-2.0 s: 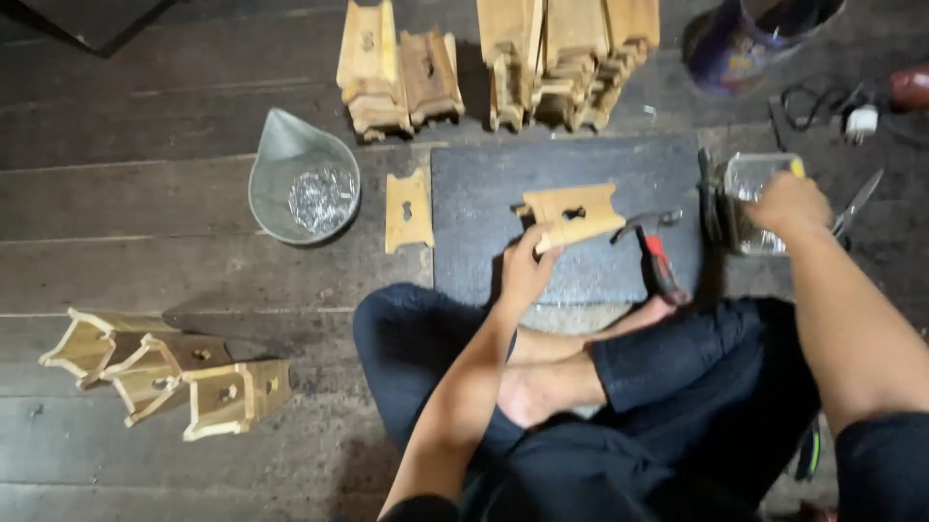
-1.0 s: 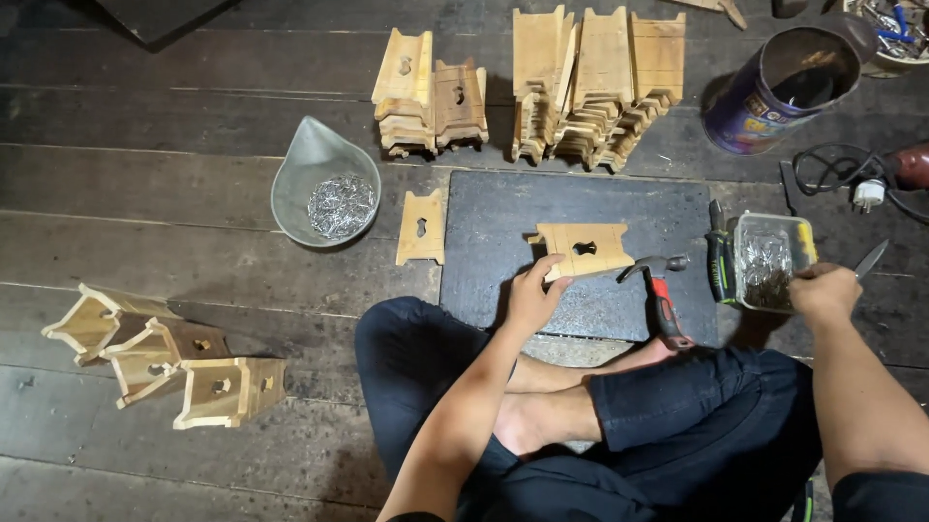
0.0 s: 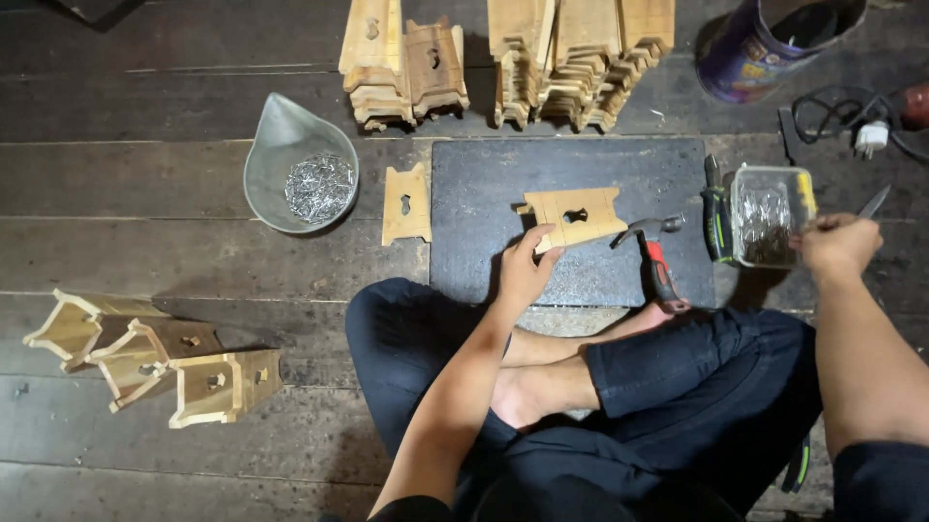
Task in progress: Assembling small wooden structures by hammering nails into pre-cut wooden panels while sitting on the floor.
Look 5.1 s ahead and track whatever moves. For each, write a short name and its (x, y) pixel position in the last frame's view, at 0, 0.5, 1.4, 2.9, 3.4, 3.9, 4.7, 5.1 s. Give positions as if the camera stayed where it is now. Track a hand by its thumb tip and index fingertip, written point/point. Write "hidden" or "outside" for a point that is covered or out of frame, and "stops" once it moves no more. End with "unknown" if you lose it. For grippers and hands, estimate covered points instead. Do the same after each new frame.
claw hammer with red and black handle: (656, 254) (656, 254) (656, 254) (679, 217) (662, 239) (637, 251) (668, 239) (674, 245)
left hand: (558, 249)/(551, 228) (562, 251)/(554, 229) (566, 252)/(554, 227) (589, 244)/(579, 231) (588, 241)/(577, 240) (580, 246)/(574, 234) (584, 247)/(579, 225) (581, 245)/(577, 222)
right hand: (810, 230)/(813, 229) (733, 188)/(730, 186) (593, 230)/(594, 235) (647, 250)/(663, 214) (635, 270)/(639, 244) (600, 285)/(616, 251) (622, 269)/(642, 240) (633, 272)/(652, 241)

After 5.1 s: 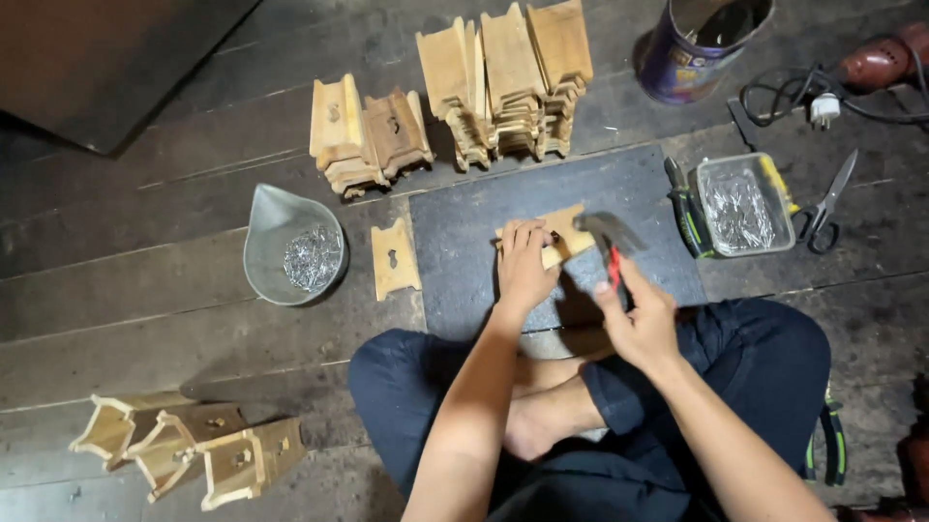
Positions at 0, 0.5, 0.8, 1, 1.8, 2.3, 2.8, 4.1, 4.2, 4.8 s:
partly assembled wooden structure: (557, 236) (593, 177) (693, 134) (735, 148) (660, 194) (683, 163) (655, 171) (572, 228) stops
claw hammer with red and black handle: (614, 260) (687, 250) (725, 281) (728, 267) (752, 256) (704, 275) (782, 261) (628, 250) (621, 253) (621, 258)
left hand: (558, 267)/(549, 247) (567, 224)/(577, 176) (633, 160)/(669, 123) (670, 176)/(712, 139) (625, 233)/(641, 185) (631, 209)/(658, 166) (626, 219)/(635, 180) (566, 260)/(560, 241) stops
right hand: (602, 287)/(614, 253) (651, 282)/(678, 255) (692, 302)/(696, 307) (700, 295)/(723, 266) (707, 271)/(764, 251) (675, 296)/(694, 296) (738, 271)/(785, 260) (617, 282)/(627, 253) (611, 282)/(620, 254) (611, 285)/(622, 262)

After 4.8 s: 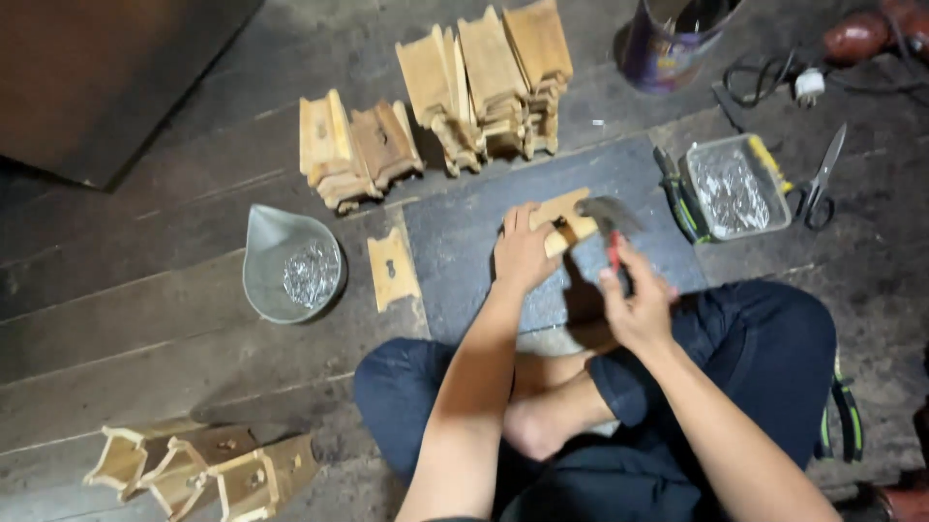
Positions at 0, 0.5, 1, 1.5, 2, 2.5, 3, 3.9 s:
partly assembled wooden structure: (560, 223) (560, 219) (561, 214) (560, 218) (549, 234) (536, 275) (512, 267) (513, 270)
claw hammer with red and black handle: (613, 244) (613, 238) (586, 243) (588, 258) (648, 232) (653, 250) stops
wooden panel with keyhole cutout: (392, 268) (392, 268) (392, 268) (392, 268) (392, 268) (392, 268) (387, 259) (421, 247)
left hand: (558, 253)/(551, 236) (560, 252)/(553, 231) (558, 248)/(551, 228) (562, 249)/(552, 221) (536, 259)/(504, 226) (502, 240)/(502, 245) (420, 256)/(382, 254) (410, 249)/(404, 241)
right hand: (605, 271)/(613, 247) (607, 268)/(614, 237) (589, 269)/(591, 248) (591, 275)/(591, 260) (667, 248)/(649, 227) (585, 318)/(559, 237) (558, 276)/(552, 251) (559, 258)/(560, 195)

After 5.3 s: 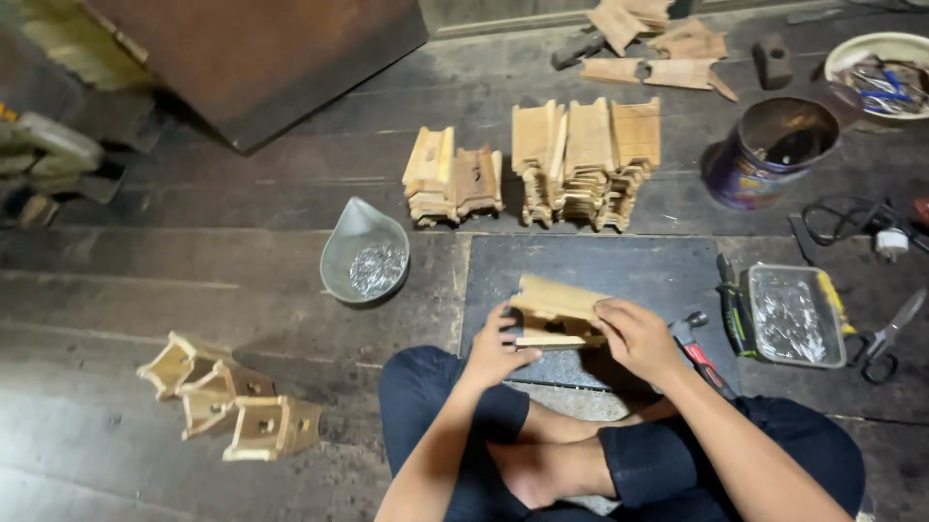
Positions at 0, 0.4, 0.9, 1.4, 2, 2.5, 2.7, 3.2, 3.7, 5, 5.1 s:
partly assembled wooden structure: (555, 328) (554, 335) (578, 326) (586, 317) (598, 314) (596, 312) (597, 312) stops
wooden panel with keyhole cutout: (560, 300) (561, 309) (575, 315) (583, 307) (594, 306) (591, 303) (593, 303) (593, 301) (595, 300) (604, 301) (605, 302)
left hand: (539, 357)/(507, 306) (547, 346)/(534, 313) (572, 349)/(564, 285) (578, 338)/(594, 293) (590, 333)/(602, 288) (587, 334)/(592, 279) (585, 334)/(593, 281) (588, 331)/(598, 291) (590, 333)/(605, 290) stops
right hand: (595, 323)/(590, 313) (598, 338)/(592, 334) (740, 272)/(740, 268) (781, 330)/(807, 332) (826, 294)/(847, 289) (858, 294)/(853, 290) (862, 278)/(866, 274) (620, 302)/(620, 296) (614, 315)/(617, 316) (702, 281)/(713, 271) (709, 285)/(718, 277)

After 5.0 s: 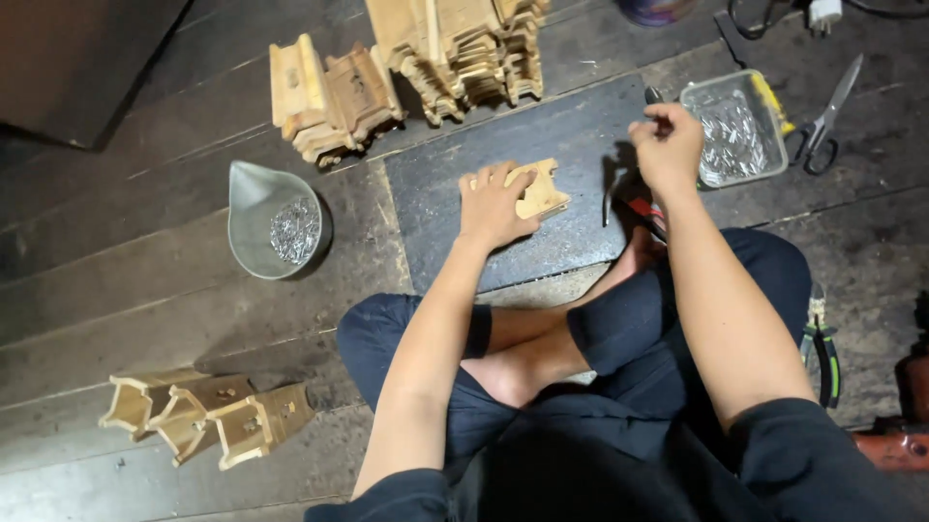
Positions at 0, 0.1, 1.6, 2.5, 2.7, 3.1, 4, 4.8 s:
partly assembled wooden structure: (536, 196) (537, 196) (528, 190) (529, 189) (529, 190) (531, 189) (510, 193) (524, 193)
claw hammer with red and black handle: (640, 207) (640, 207) (581, 197) (569, 209) (604, 184) (581, 205) (621, 157) (613, 174)
wooden panel with keyhole cutout: (533, 188) (534, 189) (525, 185) (527, 183) (526, 184) (528, 183) (508, 187) (521, 186)
left hand: (536, 220)/(532, 178) (537, 221)/(534, 177) (542, 218)/(533, 175) (544, 216)/(533, 174) (541, 216)/(532, 174) (546, 216)/(534, 175) (524, 220)/(544, 189) (493, 231)/(498, 189)
right hand: (632, 128)/(641, 112) (640, 129)/(648, 118) (579, 215)/(581, 196) (570, 229)/(572, 207) (598, 210)/(604, 192) (581, 222)/(583, 201) (615, 181)/(624, 158) (729, 165)/(738, 153)

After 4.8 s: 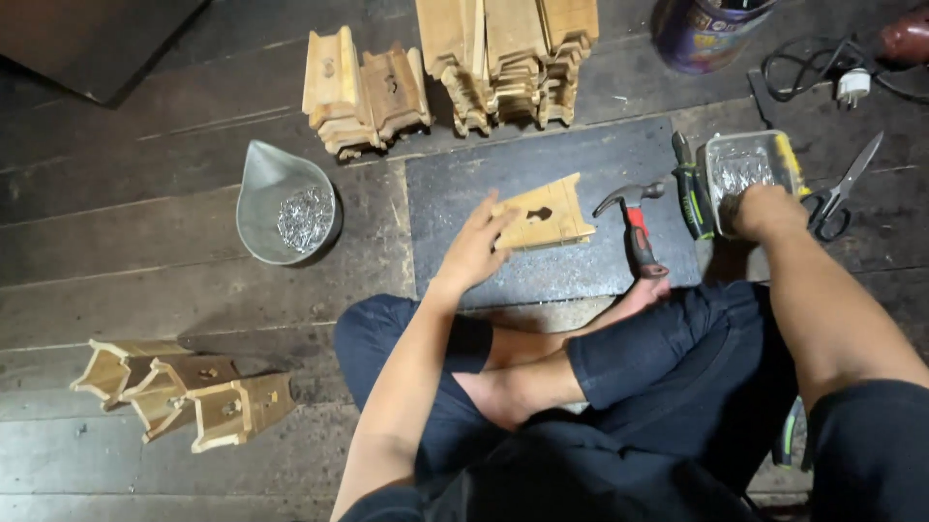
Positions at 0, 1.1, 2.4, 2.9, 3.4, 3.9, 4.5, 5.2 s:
claw hammer with red and black handle: (636, 220) (636, 220) (636, 220) (636, 220) (635, 221) (682, 186) (630, 246) (593, 266)
left hand: (506, 251)/(518, 211) (473, 218)/(495, 226) (504, 213)/(493, 216) stops
right hand: (744, 222)/(754, 211) (589, 233)/(569, 226) (563, 246)/(560, 226) (579, 252)/(588, 249) (612, 236)/(642, 222) (645, 230)/(664, 212) (604, 285)/(613, 246) (580, 293)/(578, 266)

